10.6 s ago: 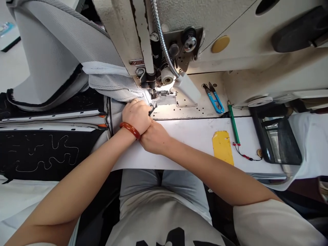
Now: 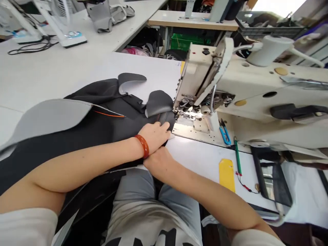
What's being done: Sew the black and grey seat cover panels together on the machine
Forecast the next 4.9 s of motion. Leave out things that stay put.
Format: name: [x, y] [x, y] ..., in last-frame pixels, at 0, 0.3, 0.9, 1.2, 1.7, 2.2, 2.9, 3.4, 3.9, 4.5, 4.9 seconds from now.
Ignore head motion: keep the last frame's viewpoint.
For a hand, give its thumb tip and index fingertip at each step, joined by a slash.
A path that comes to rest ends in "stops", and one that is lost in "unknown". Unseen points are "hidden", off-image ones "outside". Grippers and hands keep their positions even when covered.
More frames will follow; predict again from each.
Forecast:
black and grey seat cover panels with orange stripe: [95, 130] [111, 126] [115, 128] [117, 128] [119, 128] [119, 128] [118, 126] [115, 132] [118, 136] [120, 128] [111, 140]
left hand: [159, 125]/[163, 124] [166, 122]/[170, 123] [169, 129]/[171, 128] [169, 127]/[172, 127] [171, 125]/[173, 124] [173, 123]/[176, 122] [173, 122]/[175, 123] [161, 125]/[162, 123] [170, 140]/[170, 141] [174, 125]/[173, 125] unknown
right hand: [150, 160]/[151, 162] [160, 166]/[154, 162] [161, 150]/[157, 145] [161, 149]/[158, 145] [163, 146]/[160, 143] [165, 145]/[162, 143] [166, 141]/[162, 139] [155, 158]/[153, 162] [164, 159]/[162, 162] [170, 138]/[165, 139] [164, 138]/[160, 131]

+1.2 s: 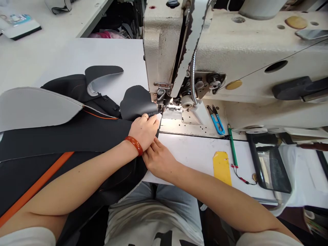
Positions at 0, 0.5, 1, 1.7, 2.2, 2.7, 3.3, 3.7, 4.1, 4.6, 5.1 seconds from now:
black and grey seat cover panels with orange stripe: [82, 140] [84, 139] [86, 139] [84, 137] [74, 148] [81, 151] [86, 140] [70, 160] [69, 178] [85, 161] [89, 149]
left hand: [151, 125]/[156, 125] [154, 122]/[157, 120] [156, 119]/[160, 117] [156, 119]/[160, 118] [139, 126]/[142, 123] [153, 141]/[155, 141] [158, 121]/[157, 121] unknown
right hand: [145, 154]/[142, 148] [147, 149]/[144, 145] [149, 148]/[146, 145] [150, 143]/[146, 141] [137, 167]/[136, 171] [148, 166]/[147, 169] [154, 138]/[150, 140] [146, 141]/[141, 132] [153, 145]/[149, 142] [154, 146]/[149, 143] [153, 132]/[148, 131]

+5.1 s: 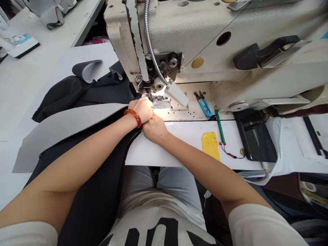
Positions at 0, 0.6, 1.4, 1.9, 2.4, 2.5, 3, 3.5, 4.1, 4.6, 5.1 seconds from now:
black and grey seat cover panels with orange stripe: [87, 140] [83, 155] [88, 141] [91, 137] [91, 134] [91, 134] [94, 134] [86, 166] [97, 159] [105, 154] [104, 154]
left hand: [150, 109]/[150, 111] [143, 116]/[147, 108] [147, 113]/[152, 112] [148, 114]/[151, 112] [150, 110]/[152, 109] [149, 110]/[152, 109] [146, 109]/[147, 107] [144, 115]/[148, 114] [147, 108]/[150, 109] [144, 112]/[141, 104] [146, 106]/[145, 110]
right hand: [145, 123]/[142, 123] [77, 203]/[75, 202] [144, 128]/[144, 122] [148, 126]/[146, 124] [149, 124]/[147, 123] [149, 123]/[146, 121] [144, 142]/[136, 130] [108, 208]/[99, 207] [141, 189]/[134, 192] [147, 185]/[139, 188] [150, 186]/[141, 190]

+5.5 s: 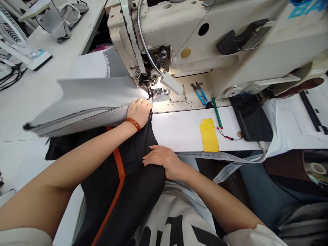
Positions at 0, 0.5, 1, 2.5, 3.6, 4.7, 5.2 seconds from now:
black and grey seat cover panels with orange stripe: [113, 147] [122, 146] [128, 143] [140, 150] [128, 145] [124, 144] [121, 132]
left hand: [146, 106]/[149, 108] [147, 103]/[151, 104] [148, 101]/[149, 100] [145, 111]/[149, 105] [150, 107]/[151, 104] [142, 119]/[149, 108] [147, 110]/[151, 107]
right hand: [153, 165]/[145, 168] [172, 158]/[166, 158] [173, 154]/[166, 153] [176, 127]/[165, 122] [158, 125]/[155, 114] [161, 172]/[158, 167] [147, 158]/[147, 156]

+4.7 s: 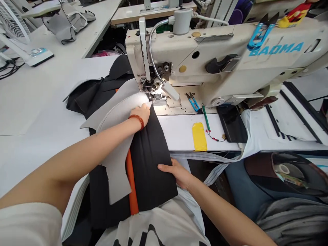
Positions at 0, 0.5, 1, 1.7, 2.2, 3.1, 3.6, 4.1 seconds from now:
black and grey seat cover panels with orange stripe: [126, 140] [123, 130] [125, 128] [129, 123] [129, 123] [120, 127] [123, 121] [126, 120]
narrow grey strip with black edge: hidden hidden hidden [296, 100] [300, 100] [169, 128] [156, 136] [155, 135]
left hand: [143, 119]/[149, 110] [148, 112]/[151, 110] [147, 112]/[149, 113] [150, 110]/[149, 112] [150, 109]/[149, 112] [146, 113]/[149, 112] [146, 111]/[150, 108] [147, 109]/[150, 107]
right hand: [159, 165]/[155, 162] [147, 153]/[146, 153] [146, 144]/[144, 143] [285, 115]/[290, 114] [310, 115]/[310, 114] [167, 125]/[165, 114] [150, 135]/[150, 121] [151, 130]/[149, 119]

